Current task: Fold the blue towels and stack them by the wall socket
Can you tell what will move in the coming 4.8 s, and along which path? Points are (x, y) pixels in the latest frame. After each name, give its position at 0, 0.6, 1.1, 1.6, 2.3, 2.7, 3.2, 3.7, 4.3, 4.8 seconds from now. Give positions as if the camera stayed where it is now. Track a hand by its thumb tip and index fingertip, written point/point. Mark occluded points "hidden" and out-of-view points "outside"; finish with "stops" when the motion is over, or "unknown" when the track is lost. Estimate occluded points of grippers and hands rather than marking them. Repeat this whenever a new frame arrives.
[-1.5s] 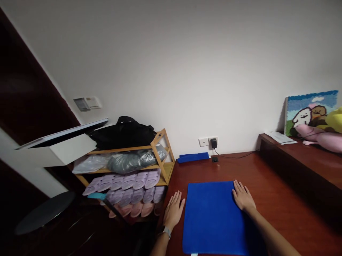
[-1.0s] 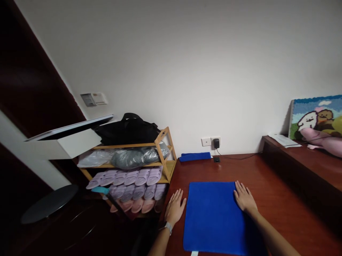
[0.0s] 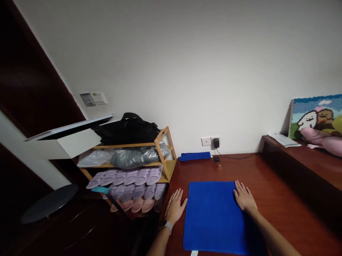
left hand: (186, 199)/(183, 190) (188, 200)/(183, 190) (188, 200)/(184, 190) (213, 190)/(213, 184) (201, 186)/(198, 178) (196, 194)/(194, 184) (223, 195)/(219, 185) (191, 208)/(190, 196) (193, 211)/(192, 199) (235, 204)/(233, 191)

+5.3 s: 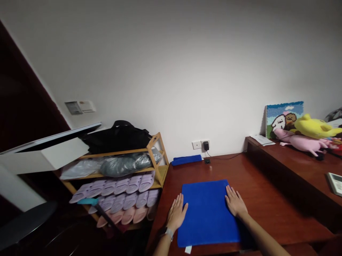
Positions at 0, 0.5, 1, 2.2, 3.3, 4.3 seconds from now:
left hand: (189, 201)/(185, 192) (187, 202)/(184, 193) (228, 206)/(224, 195) (215, 213)/(210, 200) (189, 229)/(184, 214) (189, 229)/(184, 214)
right hand: (226, 195)/(227, 186) (228, 204)/(228, 194) (230, 204)/(229, 194) (232, 215)/(232, 203) (236, 229)/(235, 214) (237, 229)/(235, 214)

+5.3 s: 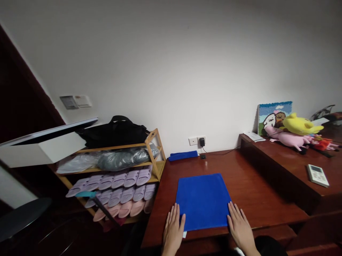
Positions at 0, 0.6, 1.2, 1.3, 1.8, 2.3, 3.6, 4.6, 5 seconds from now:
left hand: (183, 216)/(180, 203) (221, 233)/(215, 213) (188, 233)/(183, 219) (187, 233)/(183, 219) (222, 213)/(218, 198) (182, 209)/(177, 200) (216, 196)/(213, 187) (176, 196)/(175, 190) (176, 191)/(175, 187)
right hand: (228, 217)/(227, 205) (229, 219)/(227, 206) (228, 211)/(227, 201) (226, 206)/(226, 196) (224, 205)/(222, 195) (224, 204)/(224, 194) (222, 193)/(221, 185) (218, 182)/(218, 176) (217, 182)/(218, 175)

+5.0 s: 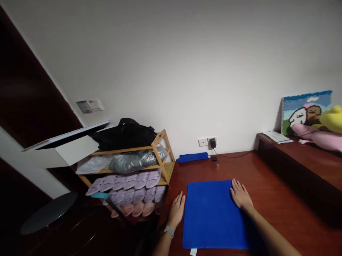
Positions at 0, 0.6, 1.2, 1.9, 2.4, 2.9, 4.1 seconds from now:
square folded blue towel: (216, 213) (216, 213) (216, 213) (216, 213) (224, 211) (244, 186) (247, 165)
left hand: (186, 196)/(185, 191) (218, 190)/(215, 182) (179, 194)/(177, 188) stops
right hand: (231, 188)/(232, 180) (232, 188)/(232, 180) (232, 189)/(232, 181) (231, 187)/(231, 179) (220, 221)/(223, 205) (241, 195)/(242, 184) (241, 176)/(242, 169)

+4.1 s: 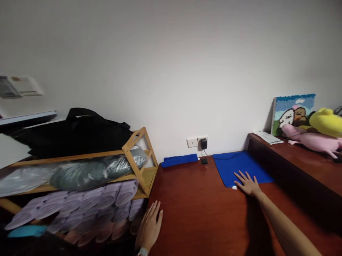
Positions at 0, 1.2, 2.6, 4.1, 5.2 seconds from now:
long blue towel: (180, 160) (178, 167) (230, 254) outside outside
left hand: (161, 211)/(160, 202) (159, 216)/(160, 205) outside outside/(218, 251) outside/(100, 239)
right hand: (235, 181)/(234, 173) (183, 173)/(184, 167) outside/(224, 255) outside outside

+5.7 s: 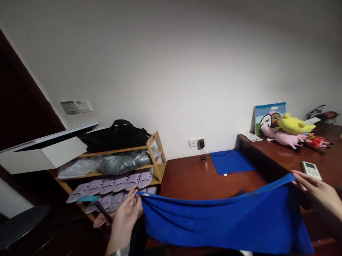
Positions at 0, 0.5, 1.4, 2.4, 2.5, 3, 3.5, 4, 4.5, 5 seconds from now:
long blue towel: (222, 222) (211, 175) (213, 206) (210, 203) stops
right hand: (292, 174)/(291, 172) (288, 163)/(286, 159) (274, 204)/(272, 204) (247, 185)/(246, 178) (246, 186)/(246, 179) (241, 184)/(241, 177) (205, 186)/(205, 178) (236, 179)/(236, 174) (242, 179)/(240, 173) (202, 188)/(203, 181)

